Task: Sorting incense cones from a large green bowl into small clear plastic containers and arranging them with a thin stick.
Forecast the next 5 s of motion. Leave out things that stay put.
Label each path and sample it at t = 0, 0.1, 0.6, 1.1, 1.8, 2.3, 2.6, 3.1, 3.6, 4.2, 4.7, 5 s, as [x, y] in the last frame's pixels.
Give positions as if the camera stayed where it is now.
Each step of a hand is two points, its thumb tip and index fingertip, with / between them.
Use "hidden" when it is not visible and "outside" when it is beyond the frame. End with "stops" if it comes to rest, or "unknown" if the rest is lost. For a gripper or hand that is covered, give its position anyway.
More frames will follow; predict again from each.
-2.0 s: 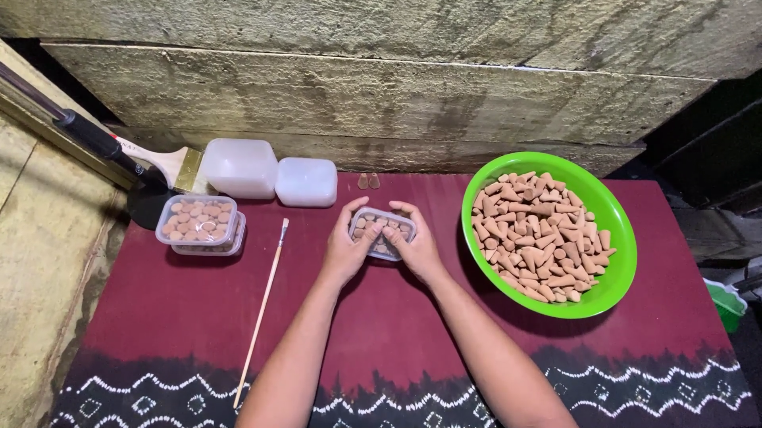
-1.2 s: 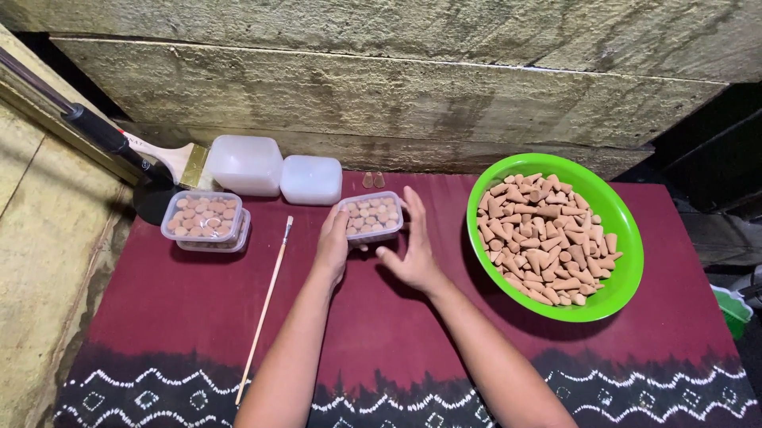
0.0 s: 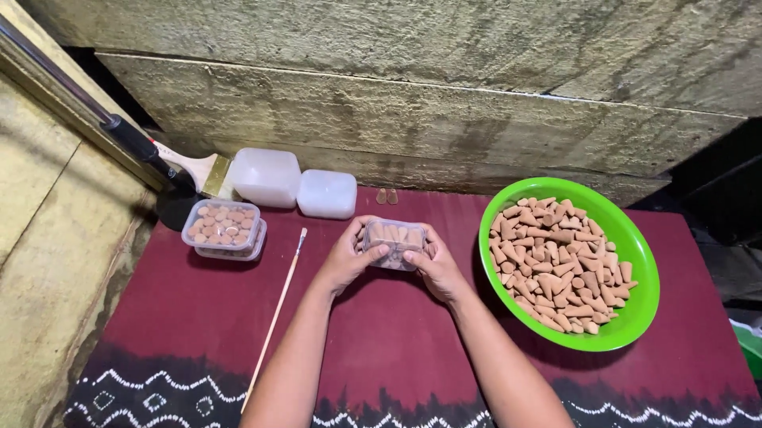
small clear plastic container of incense cones: [394, 244] [395, 244] [396, 241] [396, 240] [394, 237] [399, 236] [405, 235] [400, 246] [398, 250] [397, 249] [393, 253] [391, 265]
left hand: [388, 247]/[379, 217] [390, 256]/[379, 218] [390, 248]/[379, 213] [352, 223]/[377, 205] [387, 242]/[377, 214] [387, 255]/[397, 224] [384, 235]/[381, 202] [391, 249]/[389, 217] [395, 252]/[390, 220] [388, 240]/[389, 218] [370, 231]/[368, 225] [306, 280]/[289, 276]
right hand: [404, 254]/[407, 228] [405, 254]/[408, 228] [407, 248]/[411, 224] [422, 231]/[411, 228] [406, 255]/[410, 226] [452, 228]/[420, 214] [408, 250]/[443, 205] [396, 254]/[417, 218] [406, 241]/[413, 221] [429, 234]/[412, 224] [414, 236]/[407, 230] [412, 248]/[408, 242]

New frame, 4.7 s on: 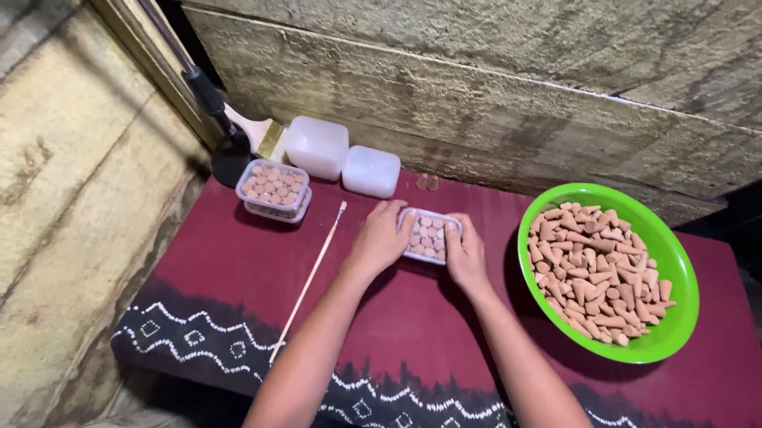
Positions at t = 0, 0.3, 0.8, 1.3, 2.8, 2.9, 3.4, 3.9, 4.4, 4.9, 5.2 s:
small clear plastic container of incense cones: [429, 237] [424, 249] [423, 246] [433, 250] [404, 236] [404, 237] [401, 235] [401, 237] [404, 238] stops
long thin wooden paintbrush: [308, 282] [308, 282] [343, 297] [485, 321] [502, 321] [507, 313] [508, 326] [534, 273] [523, 276] [514, 269] [505, 266]
left hand: [411, 211]/[408, 206] [341, 250]/[326, 244] [353, 271]/[346, 272] [409, 239]/[411, 242] [380, 209]/[405, 193] [385, 210]/[408, 193] [390, 218]/[406, 189] [385, 222]/[405, 196] stops
right hand: [451, 223]/[445, 216] [447, 235]/[443, 229] [445, 256]/[437, 231] [462, 251]/[453, 241] [442, 258]/[436, 251] [438, 271]/[431, 272] [442, 268]/[432, 260] [452, 257]/[440, 257] [445, 260]/[437, 265] [457, 260]/[442, 264] [453, 260]/[438, 263]

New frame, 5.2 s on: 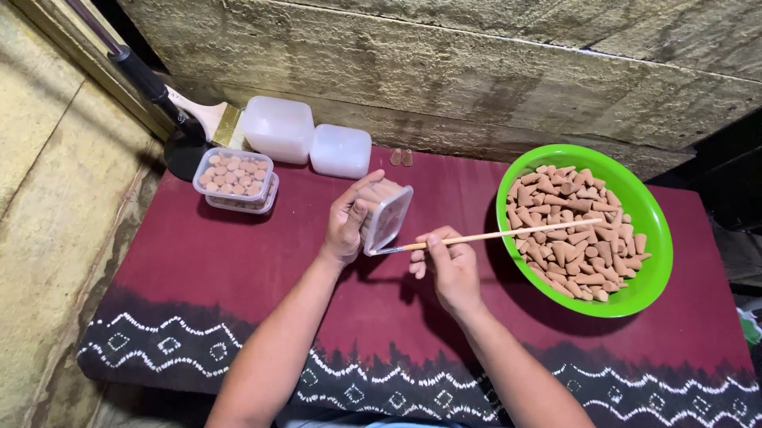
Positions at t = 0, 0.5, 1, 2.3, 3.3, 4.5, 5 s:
small clear plastic container of incense cones: [385, 215] [394, 229] [387, 226] [389, 223] [391, 237] [400, 232] [388, 203]
long thin wooden paintbrush: [486, 237] [507, 267] [512, 273] [515, 259] [518, 282] [450, 263] [460, 258]
left hand: [356, 199]/[376, 171] [364, 197]/[394, 184] [358, 195]/[392, 180] [363, 203]/[386, 178] [363, 198]/[404, 197] [366, 193]/[402, 187] [399, 239]/[383, 171]
right hand: [432, 235]/[418, 240] [442, 232]/[434, 228] [417, 255]/[406, 257] [428, 247]/[422, 253] [432, 257]/[422, 256] [420, 221]/[429, 214] [421, 211]/[419, 199]

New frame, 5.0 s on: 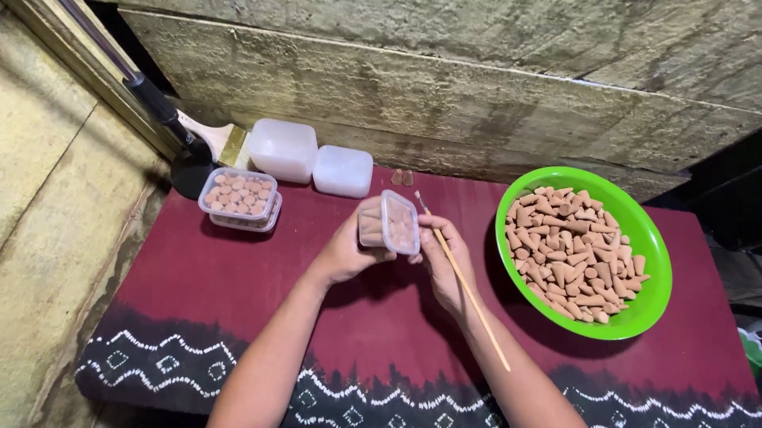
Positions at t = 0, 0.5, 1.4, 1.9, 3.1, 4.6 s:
small clear plastic container of incense cones: [389, 224] [383, 228] [389, 237] [393, 238] [400, 253] [387, 224]
long thin wooden paintbrush: [461, 278] [530, 291] [538, 268] [560, 261] [532, 266] [519, 267]
left hand: [400, 259]/[384, 192] [396, 263]/[388, 198] [389, 263]/[390, 208] [392, 263]/[390, 207] [398, 288]/[406, 223] [362, 201]/[390, 217]
right hand: [422, 231]/[420, 219] [446, 241]/[441, 237] [441, 252]/[435, 263] [458, 247]/[450, 258] [470, 242]/[455, 238] [441, 229]/[432, 221]

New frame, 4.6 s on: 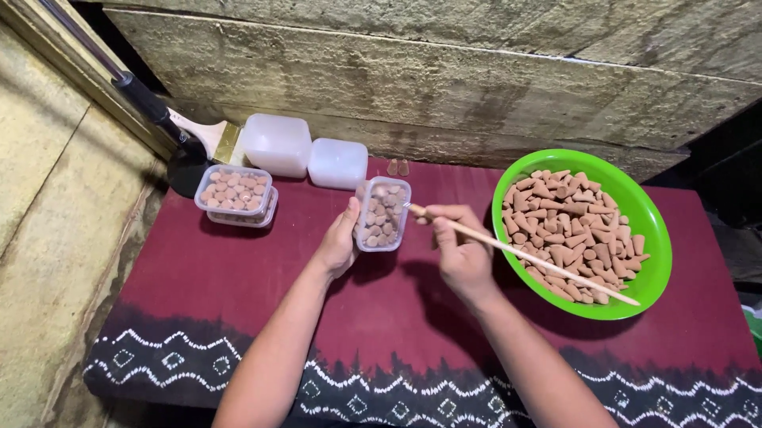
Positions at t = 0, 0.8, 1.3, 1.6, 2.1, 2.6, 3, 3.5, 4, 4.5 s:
long thin wooden paintbrush: [514, 251] [529, 259] [530, 287] [516, 285] [539, 277] [523, 286] [516, 296] [516, 288] [505, 298] [496, 310]
left hand: [356, 192]/[385, 208] [351, 198]/[384, 194] [351, 197]/[375, 183] [349, 198]/[370, 183] [351, 198]/[376, 187] stops
right hand: [435, 216]/[425, 209] [437, 241]/[421, 240] [448, 240]/[433, 236] [424, 262]/[410, 266] [441, 247]/[427, 247] [443, 233]/[427, 232] [436, 238]/[423, 237] [442, 236]/[428, 233] [419, 252]/[408, 248] [406, 272]/[395, 271]

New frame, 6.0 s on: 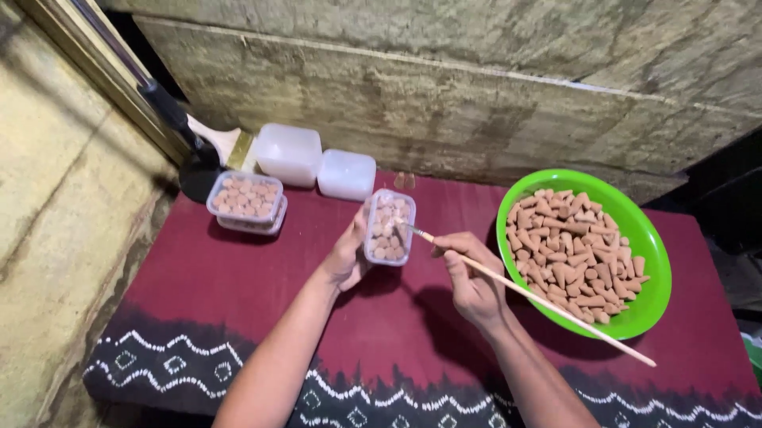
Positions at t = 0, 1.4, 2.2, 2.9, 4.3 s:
small clear plastic container of incense cones: [389, 227] [374, 230] [390, 244] [390, 239] [379, 232]
long thin wooden paintbrush: [519, 290] [533, 265] [471, 236] [533, 240] [535, 292]
left hand: [358, 216]/[381, 194] [361, 209]/[375, 199] [385, 232]/[379, 202] [381, 237]/[379, 193] [366, 238]/[365, 181]
right hand: [449, 248]/[434, 241] [457, 250]/[446, 245] [416, 252]/[409, 258] [475, 227]/[455, 224] [441, 267]/[426, 268]

